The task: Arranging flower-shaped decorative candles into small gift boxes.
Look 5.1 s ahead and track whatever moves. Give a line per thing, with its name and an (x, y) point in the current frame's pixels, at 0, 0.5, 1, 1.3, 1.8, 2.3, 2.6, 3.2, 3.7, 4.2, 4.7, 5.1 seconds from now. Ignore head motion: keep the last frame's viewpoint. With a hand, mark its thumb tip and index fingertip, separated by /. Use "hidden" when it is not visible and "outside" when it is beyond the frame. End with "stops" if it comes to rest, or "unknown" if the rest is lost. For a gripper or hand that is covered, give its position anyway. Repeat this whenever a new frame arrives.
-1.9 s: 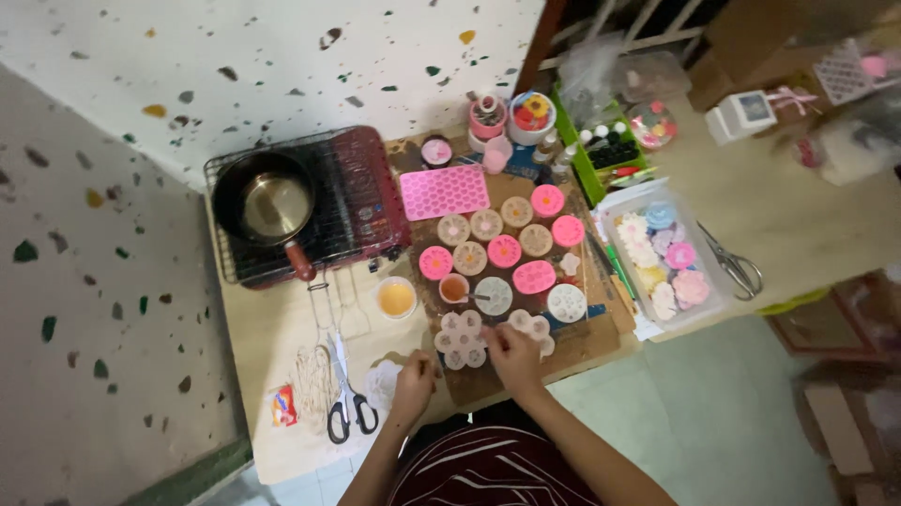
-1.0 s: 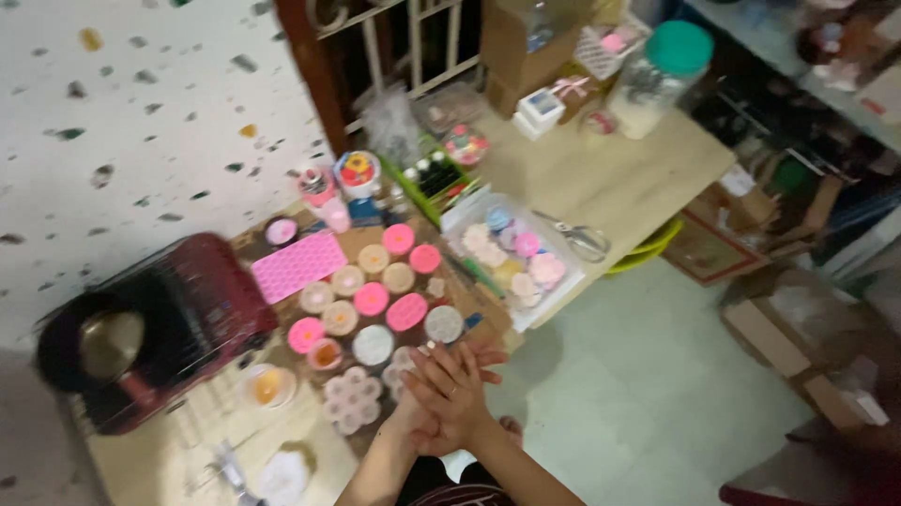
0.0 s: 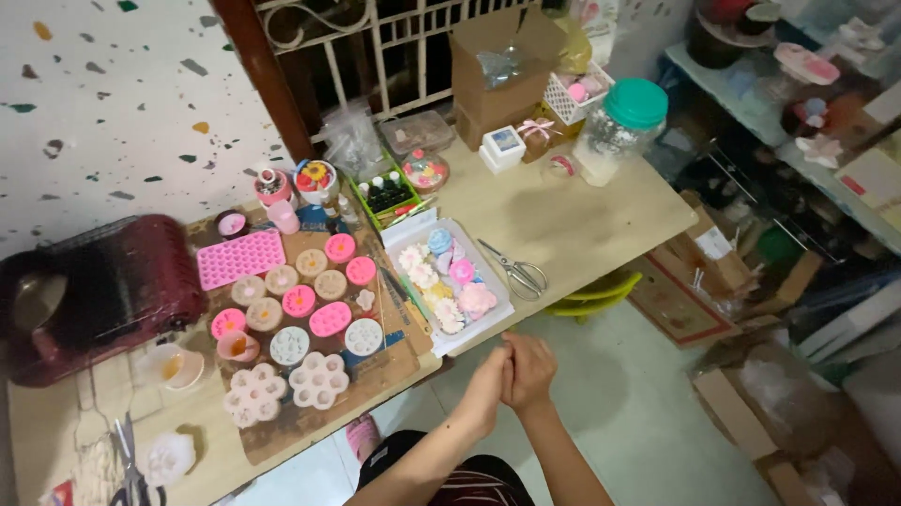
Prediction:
white window gift box with blue-and-white candles: (504, 145) (504, 145) (504, 145) (504, 145) (504, 145) (504, 145) (504, 145) (504, 145) (499, 138) (510, 167) (537, 157) (555, 154)
left hand: (503, 349)/(520, 356) (494, 366)/(493, 391) (507, 378)/(507, 402) (516, 386)/(519, 401) (497, 416)/(482, 375) (412, 339)/(424, 314) (318, 271)/(327, 298) (413, 230)/(428, 239) (459, 214)/(465, 222) (477, 160)/(503, 149) (493, 135)/(533, 123) (508, 153)/(544, 149)
right hand: (506, 354)/(507, 335) (492, 364)/(495, 350) (505, 375)/(511, 365) (512, 377)/(511, 373) (483, 353)/(476, 354) (519, 291)/(523, 290) (536, 293)/(539, 282) (505, 170)/(518, 155) (495, 146)/(516, 120) (529, 174)/(534, 127) (566, 169)/(563, 144) (600, 68)/(595, 57)

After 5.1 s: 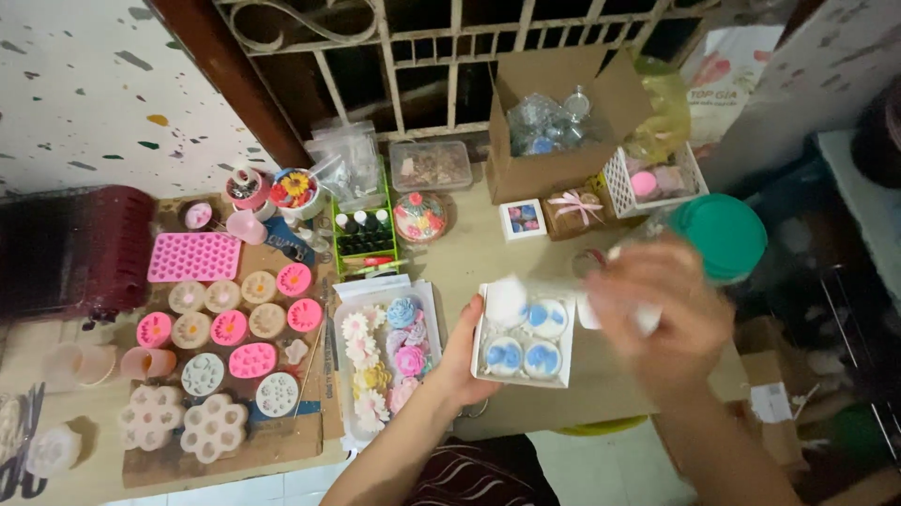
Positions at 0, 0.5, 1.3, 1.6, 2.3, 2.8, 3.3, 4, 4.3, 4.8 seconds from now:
white window gift box with blue-and-white candles: (524, 337) (527, 341) (531, 334) (529, 327) (516, 322) (522, 321) (518, 316) (546, 318) (547, 322) (558, 325)
left hand: (473, 295)/(531, 300) (472, 306)/(536, 314) (478, 312)/(521, 304) (478, 309)/(519, 307) (464, 300)/(518, 295) (467, 300)/(520, 295) (473, 285)/(534, 290) (500, 290)/(539, 304) (513, 295)/(540, 304) (462, 333)/(467, 333)
right hand: (600, 299)/(599, 280) (577, 201)/(558, 203) (511, 348)/(528, 305) (504, 342)/(523, 299) (533, 333)/(545, 286) (525, 321)/(543, 288) (569, 321)/(583, 292) (595, 315)/(584, 308) (592, 321)/(586, 312) (590, 333)/(587, 327)

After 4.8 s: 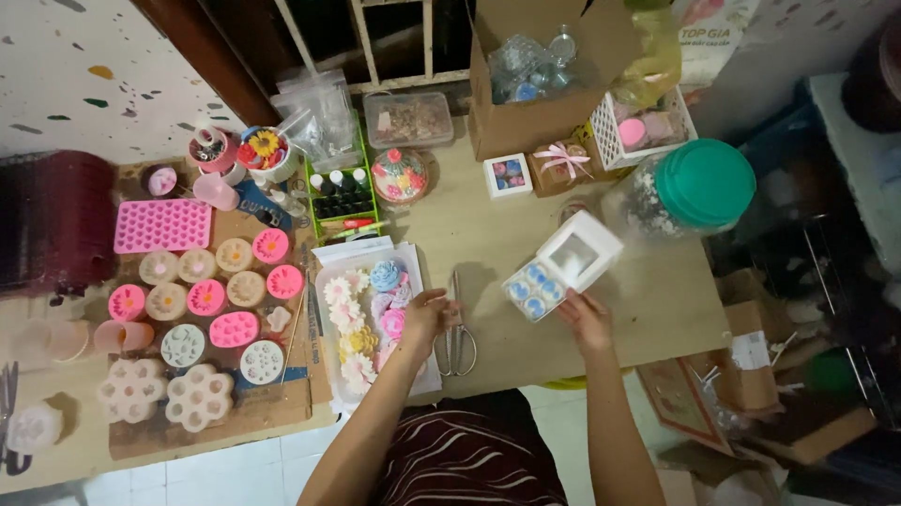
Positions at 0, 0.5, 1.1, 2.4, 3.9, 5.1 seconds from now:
white window gift box with blue-and-white candles: (541, 285) (536, 296) (535, 299) (515, 299) (501, 289) (499, 291)
left hand: (444, 297)/(448, 297) (431, 304)/(432, 308) (434, 308)/(435, 310) (490, 294)/(499, 277) (457, 277)/(478, 265) (451, 279)/(471, 266)
right hand: (572, 293)/(569, 287) (558, 301)/(558, 298) (567, 320)/(570, 309) (550, 273)/(549, 273) (514, 344)/(516, 305) (502, 343)/(514, 304)

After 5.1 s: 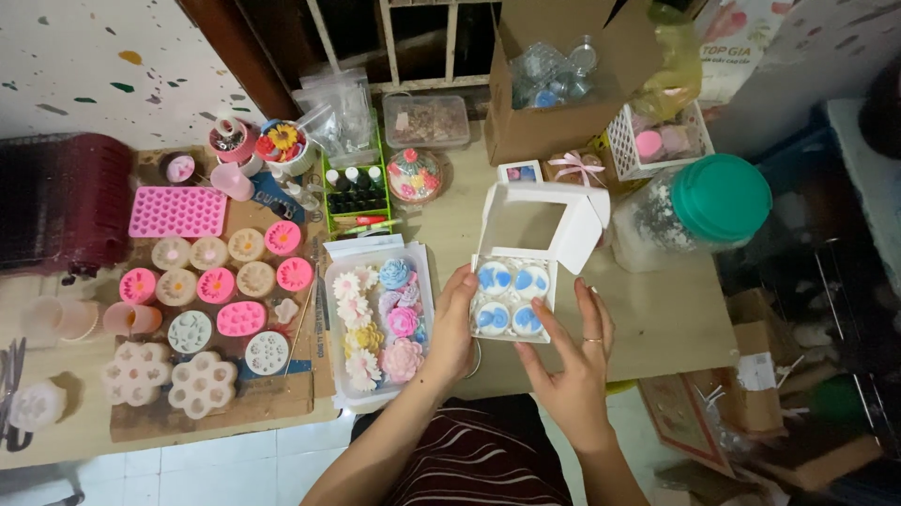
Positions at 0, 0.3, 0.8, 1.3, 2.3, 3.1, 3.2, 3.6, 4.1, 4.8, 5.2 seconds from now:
white window gift box with blue-and-white candles: (514, 294) (512, 293) (510, 294) (523, 316) (513, 308) (517, 314) (517, 315) (517, 315) (516, 313) (479, 301) (424, 282)
left hand: (469, 278)/(489, 267) (467, 279)/(485, 269) (464, 280)/(483, 271) (487, 300)/(500, 293) (473, 293)/(486, 285) (479, 296)/(497, 286) (480, 296)/(498, 287) (480, 295)/(499, 286) (477, 295)/(494, 285) (452, 297)/(454, 284) (399, 281)/(406, 273)
right hand: (518, 343)/(532, 304) (516, 343)/(531, 305) (518, 348)/(541, 304) (533, 326)/(548, 292) (559, 346)/(596, 318) (555, 333)/(563, 280) (555, 331)/(563, 279) (554, 330)/(563, 279) (562, 337)/(562, 293) (512, 324)/(510, 292) (516, 246)/(539, 223)

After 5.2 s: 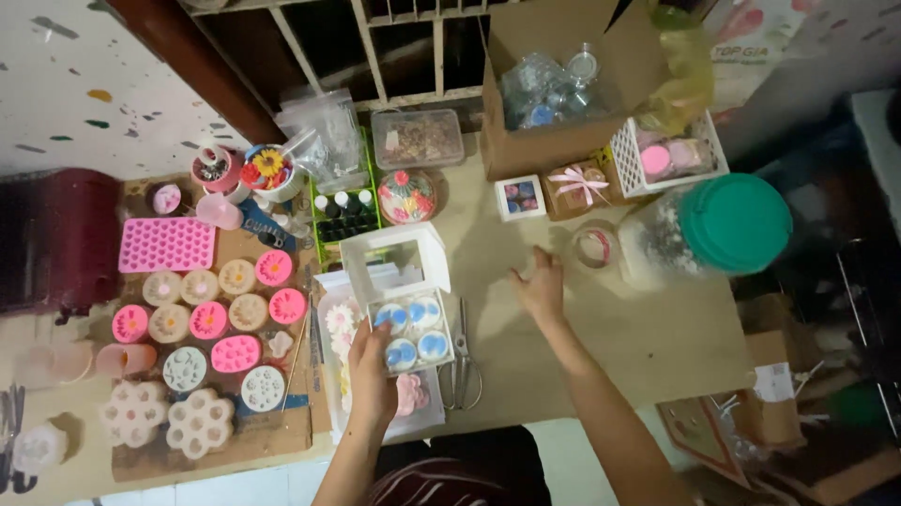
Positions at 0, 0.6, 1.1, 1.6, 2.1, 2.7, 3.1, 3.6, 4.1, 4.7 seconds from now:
white window gift box with blue-and-white candles: (410, 326) (449, 280) (451, 263) stops
white window gift box with blue-and-pink candles: (521, 198) (515, 187) (519, 191) (506, 251) (491, 297) (493, 367) (486, 363) (489, 388) (500, 381) (491, 368)
left hand: (382, 328)/(390, 315) (421, 279)/(436, 278) (433, 267)/(429, 268) (449, 236)/(511, 222) (437, 254)/(512, 249) (466, 277)/(545, 288) (449, 294)/(518, 280) (452, 307)/(513, 269) (439, 337)/(536, 294) (450, 309)/(517, 277)
right hand: (511, 272)/(534, 247) (495, 219)/(540, 197) (502, 228)/(541, 205) (497, 323)/(538, 277) (529, 340)/(525, 346) (546, 366)/(543, 349) (515, 383)/(512, 374) (546, 413)/(541, 387) (619, 223)/(610, 225) (570, 355)/(577, 352)

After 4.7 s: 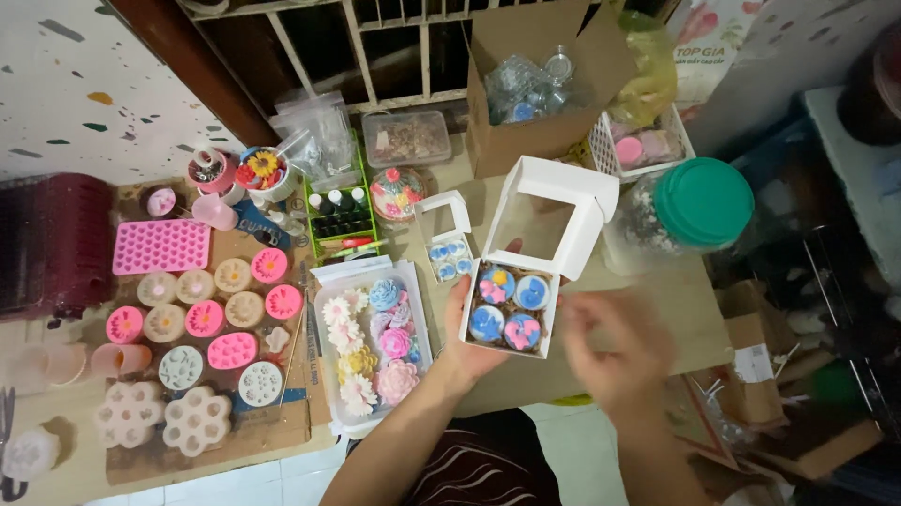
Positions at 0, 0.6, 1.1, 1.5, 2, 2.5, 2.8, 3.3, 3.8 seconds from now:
right hand: (578, 304)/(584, 298) (560, 316)/(556, 303) (527, 314)/(554, 294) (524, 312)/(556, 293) (557, 340)/(561, 323) (554, 363)/(547, 351) (558, 365)/(574, 370) (526, 346)/(558, 338) (529, 354)/(559, 325)

